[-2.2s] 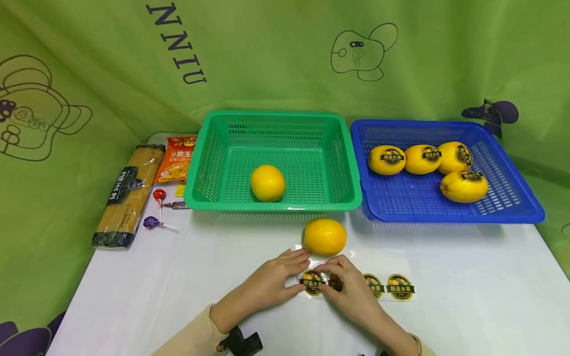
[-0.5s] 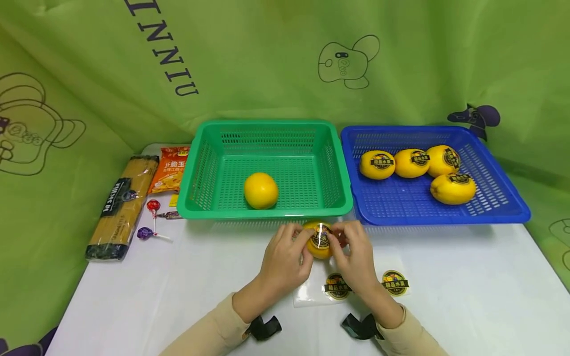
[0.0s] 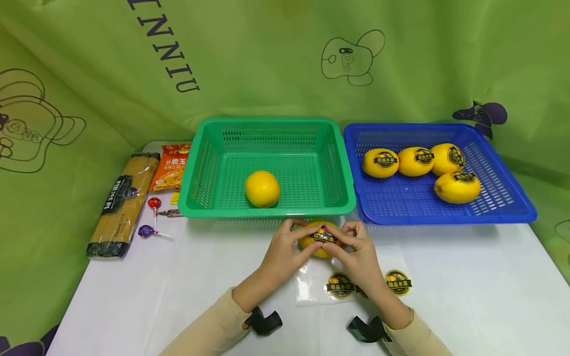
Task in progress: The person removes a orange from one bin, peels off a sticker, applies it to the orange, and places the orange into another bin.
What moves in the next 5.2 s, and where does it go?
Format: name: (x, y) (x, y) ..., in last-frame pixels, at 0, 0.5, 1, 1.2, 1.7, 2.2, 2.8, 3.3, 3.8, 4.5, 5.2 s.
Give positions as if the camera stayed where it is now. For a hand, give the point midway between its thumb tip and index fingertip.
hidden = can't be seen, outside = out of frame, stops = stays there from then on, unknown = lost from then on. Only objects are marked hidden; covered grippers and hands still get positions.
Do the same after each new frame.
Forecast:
yellow orange: (320, 240) (320, 246) (327, 253) (352, 255) (445, 161) (432, 182) (429, 187) (425, 190) stops
round black and gold sticker: (325, 237) (327, 246) (330, 255) (354, 256) (451, 148) (441, 175) (435, 179) (432, 183) (429, 186) (433, 190) (429, 189)
left hand: (322, 238) (325, 243) (330, 256) (355, 252) (442, 158) (431, 178) (425, 185) (424, 192) (420, 194) (423, 187) (424, 188)
right hand: (326, 238) (333, 240) (390, 238) (438, 227) (445, 227) stops

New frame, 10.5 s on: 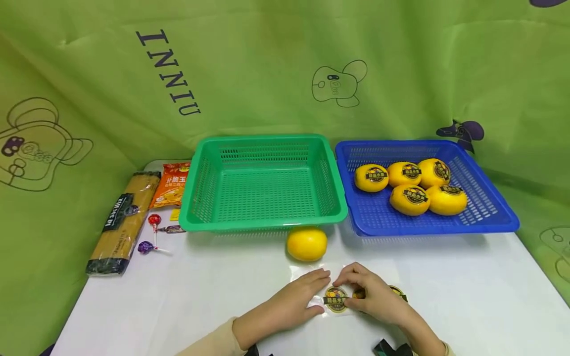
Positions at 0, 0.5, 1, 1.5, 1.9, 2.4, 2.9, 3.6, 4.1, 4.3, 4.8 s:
yellow orange: (306, 244) (306, 244) (306, 244) (306, 244) (306, 244) (306, 244) (307, 245) (308, 245) (312, 246) (313, 248) (322, 255)
round black and gold sticker: (336, 300) (336, 300) (336, 303) (335, 291) (320, 278) (309, 245) (308, 242) (309, 244) (316, 247) (319, 251) (326, 262)
left hand: (327, 296) (328, 297) (327, 300) (327, 293) (312, 280) (298, 247) (300, 241) (306, 245) (305, 248) (307, 250) (323, 257)
right hand: (338, 297) (337, 297) (336, 297) (341, 287) (330, 274) (319, 248) (319, 240) (315, 241) (348, 248) (391, 241) (424, 234)

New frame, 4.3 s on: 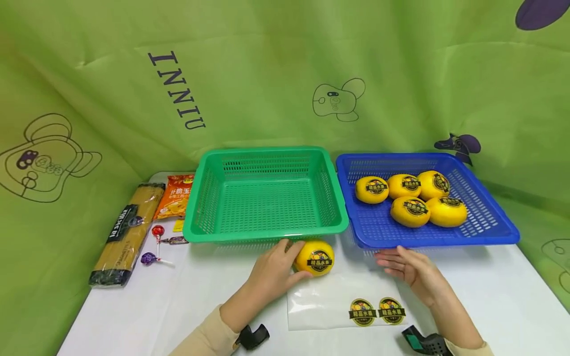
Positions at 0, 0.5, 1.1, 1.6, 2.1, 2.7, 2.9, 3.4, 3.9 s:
yellow orange: (314, 258) (323, 265) (387, 193) (387, 202) (386, 203) (383, 213) stops
round black and gold sticker: (320, 261) (328, 273) (391, 189) (392, 197) (391, 198) (390, 213) (392, 206) stops
left hand: (308, 260) (324, 267) (385, 190) (385, 196) (386, 197) (386, 207) stops
right hand: (392, 251) (425, 244) stops

